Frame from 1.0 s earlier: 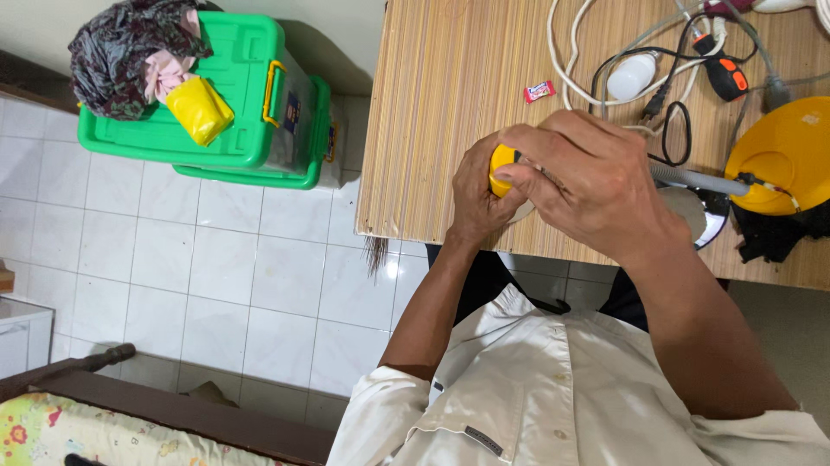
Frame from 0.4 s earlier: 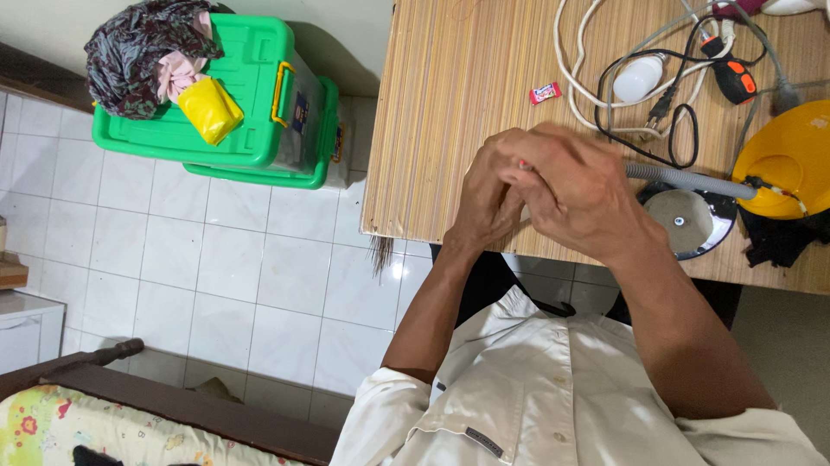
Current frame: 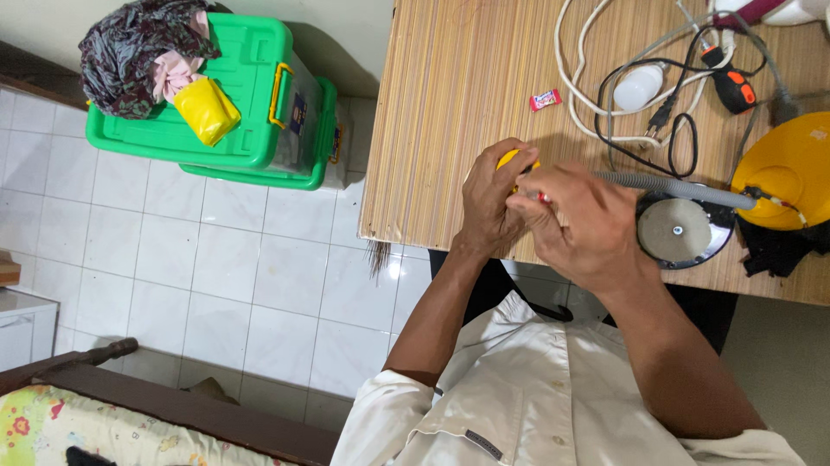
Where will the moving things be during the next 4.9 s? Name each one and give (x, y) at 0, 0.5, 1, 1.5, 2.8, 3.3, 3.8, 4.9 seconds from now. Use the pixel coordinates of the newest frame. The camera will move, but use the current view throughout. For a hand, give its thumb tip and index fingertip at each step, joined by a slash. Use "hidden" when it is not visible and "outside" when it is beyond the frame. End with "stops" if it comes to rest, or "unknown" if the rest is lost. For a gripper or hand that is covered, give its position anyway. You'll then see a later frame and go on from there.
small red-handled screwdriver: (543, 197) hidden hidden hidden hidden hidden hidden (544, 171)
left hand: (542, 189)/(528, 151) (543, 190)/(532, 154) (538, 178)/(529, 159) (541, 180)/(529, 151) (538, 177)/(533, 147) (525, 184)/(519, 163) (549, 181)/(527, 169) (551, 177)/(531, 168)
right hand: (510, 196)/(530, 178) (523, 220)/(502, 191) (507, 179)/(501, 138) (519, 188)/(523, 156) (513, 172)/(523, 127) (545, 177)/(524, 136) (521, 176)/(528, 159) (520, 177)/(531, 161)

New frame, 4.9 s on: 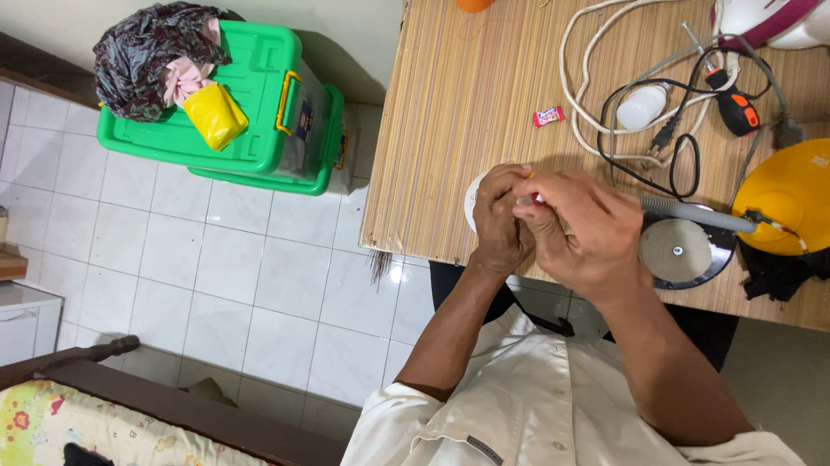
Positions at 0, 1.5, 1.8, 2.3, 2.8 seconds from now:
right hand: (515, 203)/(526, 188) (544, 205)/(505, 176) (510, 192)/(530, 169) (519, 183)/(524, 163) (532, 202)/(508, 173)

